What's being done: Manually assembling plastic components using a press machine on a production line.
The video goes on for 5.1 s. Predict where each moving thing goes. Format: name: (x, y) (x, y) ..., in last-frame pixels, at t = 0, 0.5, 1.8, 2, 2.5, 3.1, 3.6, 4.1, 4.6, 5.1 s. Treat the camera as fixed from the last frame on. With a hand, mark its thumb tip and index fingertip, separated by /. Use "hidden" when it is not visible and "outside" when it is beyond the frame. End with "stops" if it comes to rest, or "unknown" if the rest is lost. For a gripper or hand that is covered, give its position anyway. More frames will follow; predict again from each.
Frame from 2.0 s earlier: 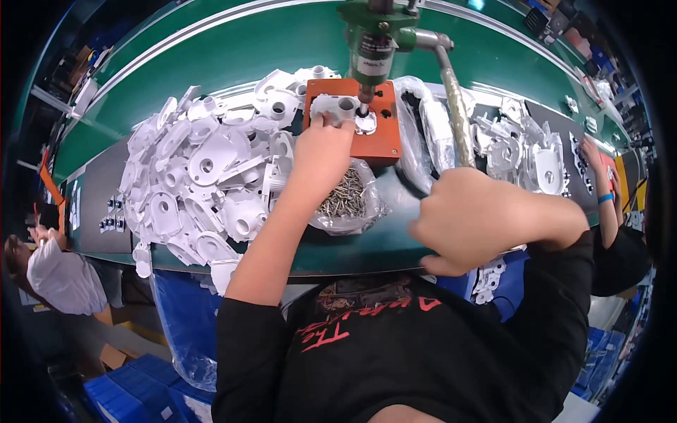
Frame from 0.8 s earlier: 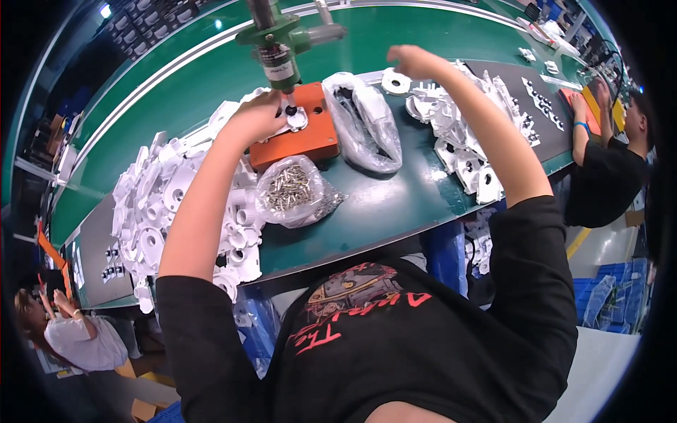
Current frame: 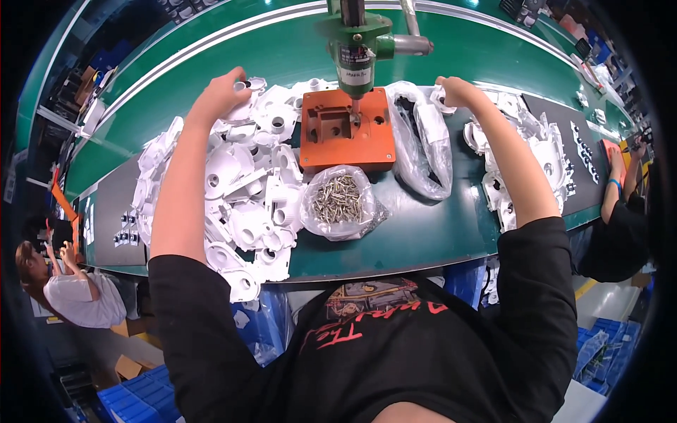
white plastic housing with socket: hidden hidden (248, 168) (308, 253) (313, 217) (352, 197) (336, 166) (340, 113) (341, 117) (337, 120)
white plastic oval cover: (441, 99) (440, 99) (452, 101) (340, 251) (345, 233) (365, 207) (363, 185) hidden hidden hidden
left hand: (247, 91)/(242, 80) (259, 85)/(252, 72) (237, 133)/(247, 139) (305, 183)/(336, 201) (291, 197)/(323, 186) (349, 204)/(340, 176) (335, 192)/(328, 180) (333, 128)/(334, 123) (331, 133)/(334, 125) (323, 144)/(331, 134)
right hand: (452, 97)/(438, 84) (456, 107)/(437, 85) (459, 131)/(460, 79) (379, 251)/(350, 198) (343, 266)/(358, 192) (351, 231)/(363, 188) (367, 217)/(370, 155) (399, 105)/(395, 102) (409, 95)/(401, 91) (364, 112)/(363, 107)

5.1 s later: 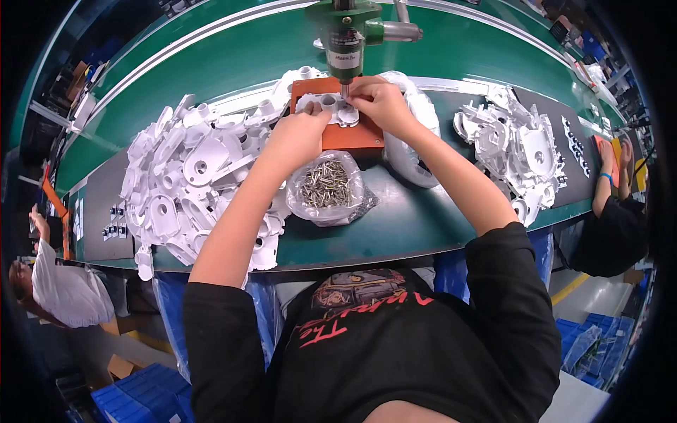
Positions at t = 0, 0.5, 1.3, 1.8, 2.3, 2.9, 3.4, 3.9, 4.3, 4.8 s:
left hand: (312, 131)/(320, 121) (312, 123)/(321, 118) (315, 117)/(321, 115) stops
right hand: (353, 100)/(353, 95) (348, 118)/(352, 113) (318, 172)/(316, 166) (315, 169)/(316, 164) (320, 171)/(322, 164) (318, 167)/(321, 161) (322, 168)/(322, 162) (326, 172)/(322, 166) stops

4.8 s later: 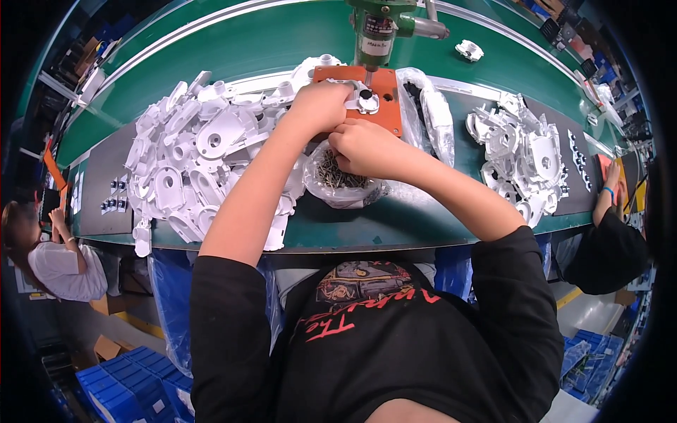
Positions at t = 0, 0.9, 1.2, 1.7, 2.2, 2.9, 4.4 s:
right hand: (342, 156)/(342, 149) (346, 165)/(346, 157) (346, 167)/(346, 155) (344, 151)/(343, 145) (344, 145)/(340, 135) (356, 124)/(355, 117) (368, 87)/(373, 86)

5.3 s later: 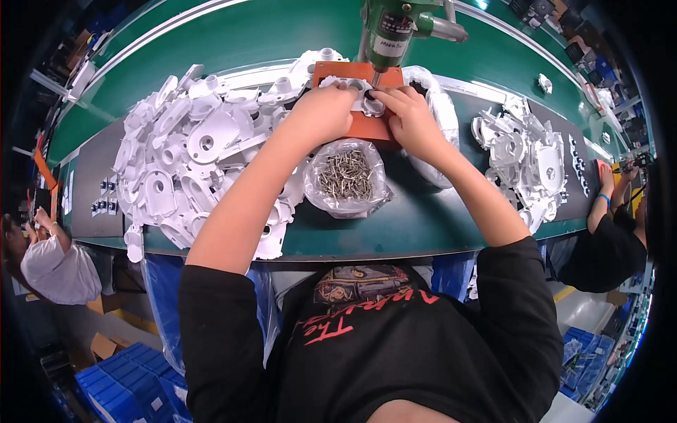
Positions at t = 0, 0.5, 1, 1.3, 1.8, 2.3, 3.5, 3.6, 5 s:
metal press lever: (450, 11) (450, 11) outside (502, 42) (479, 4) (453, 2) stops
white plastic housing with socket: (352, 93) (344, 91) (331, 91) (351, 81) (374, 84) (390, 89) (270, 9) stops
white plastic housing with socket: hidden hidden hidden hidden hidden hidden (277, 81) (278, 80) (358, 193)
white plastic oval cover: hidden hidden hidden hidden hidden hidden (546, 144) (551, 155) (377, 211)
left hand: (340, 109)/(345, 101) (338, 109)/(346, 101) (331, 111)/(340, 103) (342, 112)/(351, 101) (352, 94)/(337, 86) (346, 94)/(340, 79) (281, 73)/(271, 68) (279, 70)/(268, 65) (344, 211)/(349, 192)
right hand: (396, 110)/(375, 92) (469, 68)/(455, 54) outside (581, 242)/(563, 231) unknown

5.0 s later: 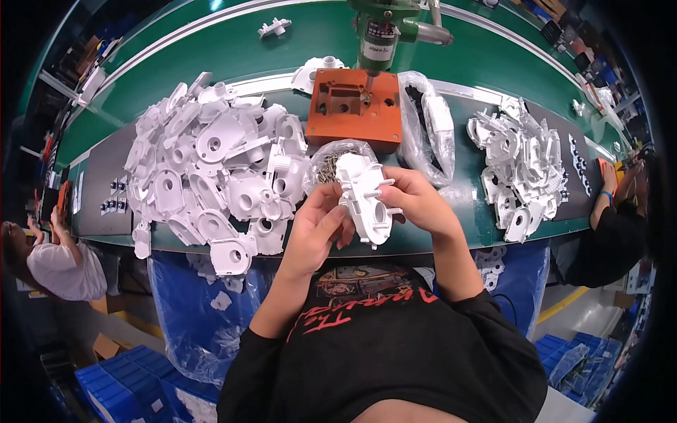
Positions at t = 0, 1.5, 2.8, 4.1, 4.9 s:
white plastic housing with socket: (353, 188) (356, 182) (350, 97) stops
white plastic oval cover: (371, 205) (379, 150) hidden hidden hidden
small black cap: hidden hidden hidden (376, 89) (366, 100)
left hand: (340, 205)/(344, 188) (354, 216)/(314, 177) (340, 115)/(341, 106) (332, 116)/(344, 109) (333, 112)/(346, 110)
right hand: (376, 185)/(364, 188) (404, 157)/(368, 134) (416, 125)/(413, 116) (380, 91)/(379, 87) (347, 176)/(346, 169)

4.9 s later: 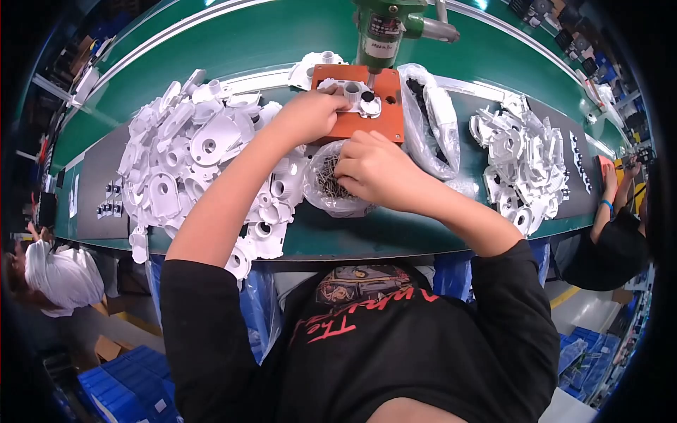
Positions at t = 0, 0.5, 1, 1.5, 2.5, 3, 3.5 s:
metal press lever: (441, 12) (441, 12) (441, 12) (441, 12) (441, 12) outside (447, 76)
right hand: (347, 177)/(346, 170) (340, 183)/(340, 176) (350, 168)/(347, 162) (369, 140)/(364, 136) (372, 90)/(372, 88) outside (470, 186)/(480, 156)

